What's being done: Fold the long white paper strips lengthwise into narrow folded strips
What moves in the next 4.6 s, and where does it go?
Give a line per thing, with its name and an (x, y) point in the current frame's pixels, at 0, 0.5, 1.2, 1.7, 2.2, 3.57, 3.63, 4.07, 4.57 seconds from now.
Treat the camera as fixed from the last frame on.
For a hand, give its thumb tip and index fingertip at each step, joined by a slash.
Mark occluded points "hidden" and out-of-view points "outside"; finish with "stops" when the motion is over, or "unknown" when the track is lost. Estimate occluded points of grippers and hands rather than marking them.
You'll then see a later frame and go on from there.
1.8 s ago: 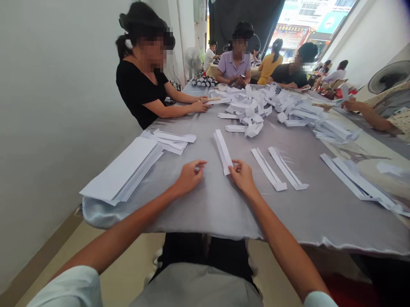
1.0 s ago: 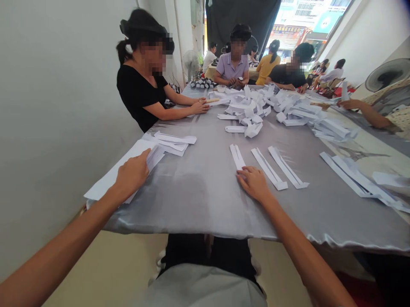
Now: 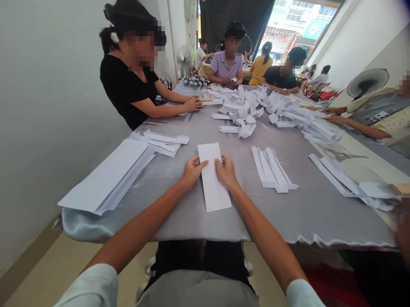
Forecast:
long white paper strip: (213, 176) (211, 177) (207, 182) (209, 184) (204, 186) (181, 172) (181, 172) (185, 175) (185, 175)
left hand: (210, 160)/(206, 158) (207, 164)/(202, 152) (203, 159)/(203, 154) (209, 161)/(207, 161) (208, 161)/(208, 167) (179, 145)/(175, 152) stops
right hand: (214, 158)/(215, 156) (214, 162)/(213, 159) (212, 162)/(212, 161) (210, 162)/(211, 167) (208, 164)/(211, 170) (193, 196)/(201, 198) (194, 196)/(201, 198) (202, 200)/(210, 201) (202, 200)/(210, 201)

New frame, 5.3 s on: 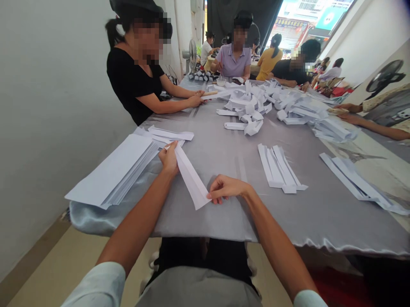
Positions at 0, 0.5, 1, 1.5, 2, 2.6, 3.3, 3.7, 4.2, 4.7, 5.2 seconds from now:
long white paper strip: (190, 174) (195, 183) (220, 153) (230, 151) (222, 169) (216, 169) (219, 169) (220, 171) (222, 175) (221, 177) (240, 165)
left hand: (178, 141)/(175, 146) (198, 146)/(194, 147) (214, 167)/(214, 162) (209, 164)/(204, 157) (207, 157)/(211, 167) (214, 169)/(211, 168) (218, 169)/(214, 175) (220, 171)/(215, 176) (222, 174)/(215, 179) (222, 175)/(214, 181) (217, 168)/(213, 172)
right hand: (207, 199)/(214, 203) (199, 193)/(206, 196) (215, 161)/(217, 170) (232, 153)/(234, 156) (225, 162)/(225, 158) (211, 168)/(211, 168) (214, 162)/(216, 168) (220, 157)/(221, 163) (231, 152)/(232, 159) (241, 149)/(243, 154) (272, 149)/(272, 153)

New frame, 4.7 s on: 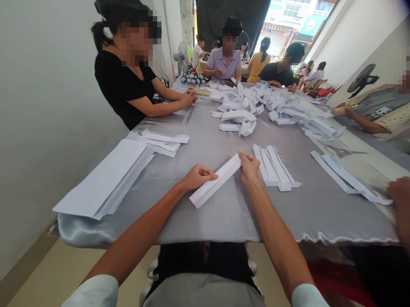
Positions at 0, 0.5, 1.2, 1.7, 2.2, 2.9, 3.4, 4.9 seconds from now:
long white paper strip: (218, 179) (237, 166) (223, 159) (216, 156) (199, 156) (181, 156) (180, 151) (214, 189)
left hand: (220, 177)/(212, 184) (214, 170)/(210, 175) (206, 159)/(200, 155) (196, 153)/(186, 149) (205, 156)/(199, 157) (207, 160)/(203, 159) (208, 160)/(199, 153) (216, 200)/(226, 185)
right hand: (237, 150)/(239, 155) (267, 149)/(267, 153) (255, 149)/(254, 155) (239, 151)/(241, 154) (224, 158)/(227, 157) (212, 168)/(214, 159) (208, 175)/(208, 162) (222, 159)/(223, 157)

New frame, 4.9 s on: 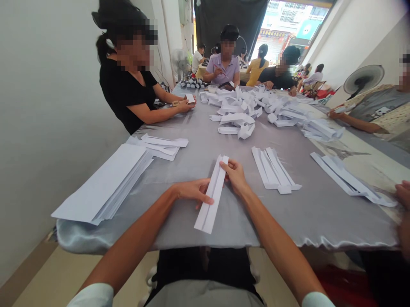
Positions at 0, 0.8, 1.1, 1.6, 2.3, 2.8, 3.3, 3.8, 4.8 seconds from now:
long white paper strip: (213, 193) (207, 197) (207, 197) (201, 206) (200, 210) (194, 209) (193, 206) (198, 176) (199, 159)
left hand: (214, 204)/(225, 188) (218, 179)/(220, 170) (218, 180)/(220, 172) (212, 168)/(211, 173) (212, 170)/(209, 176) (212, 169)/(206, 176) (210, 168)/(207, 175) (203, 163)/(204, 164) (206, 162)/(202, 160)
right hand: (220, 162)/(222, 161) (220, 165)/(217, 162) (218, 164)/(218, 162) (211, 171)/(214, 174) (210, 170)/(216, 178) (208, 171)/(212, 179) (209, 169)/(212, 177) (223, 161)/(224, 165) (209, 173)/(209, 184)

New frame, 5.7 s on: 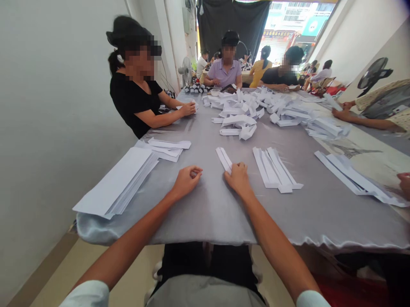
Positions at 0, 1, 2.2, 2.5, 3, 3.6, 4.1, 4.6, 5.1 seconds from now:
long white paper strip: (227, 165) (251, 161) (252, 166) stops
long white paper strip: (115, 180) (119, 179) (213, 182) (210, 183) (214, 190) (212, 195) (200, 180) (194, 167) (195, 165)
left hand: (202, 175)/(203, 172) (147, 169)/(153, 159) (208, 166)/(206, 161) (207, 164)/(209, 162) (210, 167)/(211, 165) (210, 165)/(209, 164) (190, 156)/(188, 159) (176, 153)/(173, 157) (174, 156)/(171, 158)
right hand: (228, 171)/(230, 168) (237, 168)/(244, 155) (221, 165)/(220, 160) (218, 165)/(217, 156) (218, 162)/(212, 158) (208, 170)/(213, 174) (201, 179)/(209, 185) (211, 169)/(214, 174) (214, 165)/(216, 163)

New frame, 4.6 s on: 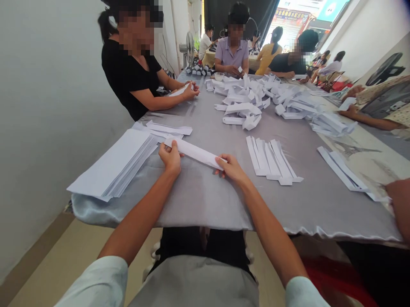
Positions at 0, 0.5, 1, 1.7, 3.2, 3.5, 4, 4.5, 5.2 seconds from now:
long white paper strip: (195, 153) (197, 151) (197, 154) (207, 180) (209, 182) stops
left hand: (176, 138)/(173, 142) (174, 141)/(170, 143) (180, 142)/(174, 142) (179, 184)/(193, 180) (171, 194)/(187, 187) (165, 194)/(182, 186) (161, 193)/(181, 183) (161, 189)/(180, 181) (200, 182)/(208, 178)
right hand: (213, 157)/(215, 162) (217, 153)/(218, 151) (217, 160)/(217, 159) (236, 186)/(225, 182) (244, 202)/(230, 194) (250, 204)/(234, 195) (255, 205)/(239, 197) stops

